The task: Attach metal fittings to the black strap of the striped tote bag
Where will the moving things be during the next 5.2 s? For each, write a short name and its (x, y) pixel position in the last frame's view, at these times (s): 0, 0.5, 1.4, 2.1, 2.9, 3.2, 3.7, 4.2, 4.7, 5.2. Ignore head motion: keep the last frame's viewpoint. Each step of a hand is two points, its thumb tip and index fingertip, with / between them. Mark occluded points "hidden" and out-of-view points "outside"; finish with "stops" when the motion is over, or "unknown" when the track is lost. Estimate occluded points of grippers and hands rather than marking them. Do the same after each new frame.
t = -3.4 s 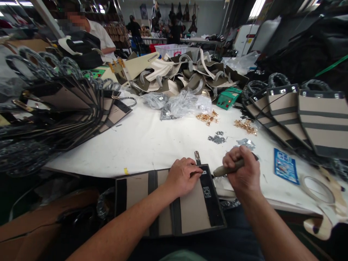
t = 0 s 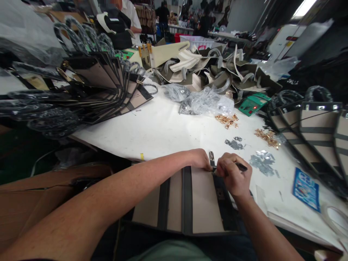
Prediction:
tape-wrapped hand tool: (232, 167) (244, 168) (242, 175) (243, 174) (250, 190) (253, 195) (254, 194) (250, 194) (245, 196) (246, 196)
left hand: (213, 171)/(208, 171) (213, 172)/(208, 171) (217, 198)/(218, 180) (215, 236)/(225, 205) (212, 236)/(225, 204) (211, 236)/(226, 202) (211, 238)/(227, 203) (211, 238)/(227, 203) (209, 238)/(222, 203) (209, 238)/(221, 204)
right hand: (226, 159)/(229, 172) (236, 159)/(238, 173) (234, 165)/(235, 178) (234, 165)/(238, 175) (251, 175)/(254, 187) (249, 182)/(252, 194) (260, 181)/(260, 191) (258, 180)/(256, 191) (237, 184)/(241, 200) (231, 184)/(236, 199)

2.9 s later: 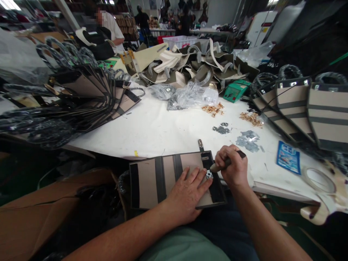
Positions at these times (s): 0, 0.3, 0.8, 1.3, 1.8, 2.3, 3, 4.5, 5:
striped beige and black tote bag: (175, 181) (176, 180) (177, 181) (176, 182) (175, 182) (174, 182) (173, 185) (166, 189) hidden
tape-wrapped hand tool: (227, 162) (228, 165) (230, 164) (228, 165) (221, 166) (221, 166) (218, 165) (228, 209) (238, 210)
left hand: (204, 209)/(212, 180) (203, 210)/(213, 179) (203, 210)/(214, 179) (203, 211)/(214, 179) (202, 211)/(209, 181) (202, 211)/(209, 181) (201, 212)/(208, 180) (191, 218)/(202, 195) unknown
right hand: (225, 148)/(230, 158) (224, 154)/(228, 165) (234, 152)/(235, 161) (233, 153)/(234, 162) (213, 157)/(218, 170) (208, 159)/(214, 170) (213, 156)/(220, 169) (215, 215)/(213, 206) unknown

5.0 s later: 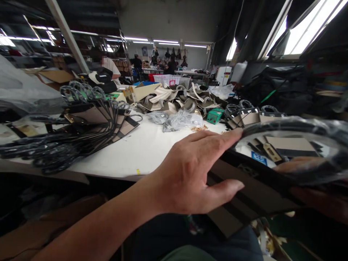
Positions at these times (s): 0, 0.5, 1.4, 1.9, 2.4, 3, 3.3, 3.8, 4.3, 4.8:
striped beige and black tote bag: (253, 185) (204, 196) (206, 191) (205, 193) (203, 192) stops
tape-wrapped hand tool: (227, 195) (233, 187) (198, 159) (195, 164) (211, 160) (201, 171) (201, 168) (187, 166) (195, 169) (204, 170)
left hand: (231, 179)/(242, 132) (191, 200)/(197, 187) (193, 184)/(193, 189) (193, 185)/(192, 189) (194, 180)/(194, 183) (194, 179)/(193, 182) (193, 181)/(193, 185) (192, 179)/(191, 181) (192, 180)/(192, 183) (192, 181)/(192, 184)

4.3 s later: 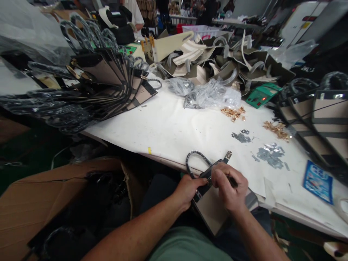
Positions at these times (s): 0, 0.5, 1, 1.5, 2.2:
striped beige and black tote bag: (219, 202) (221, 202) (219, 204) (215, 200) (211, 198)
tape-wrapped hand tool: (226, 180) (237, 181) (249, 181) (236, 174) (228, 184)
left hand: (211, 182)/(210, 182) (211, 182)/(209, 183) (210, 187)/(210, 188) (191, 177)/(186, 179) (211, 177)/(216, 162)
right hand: (222, 173)/(223, 187) (226, 172)/(228, 187) (238, 176)/(237, 168) (229, 171)/(231, 176) (230, 185)/(219, 168)

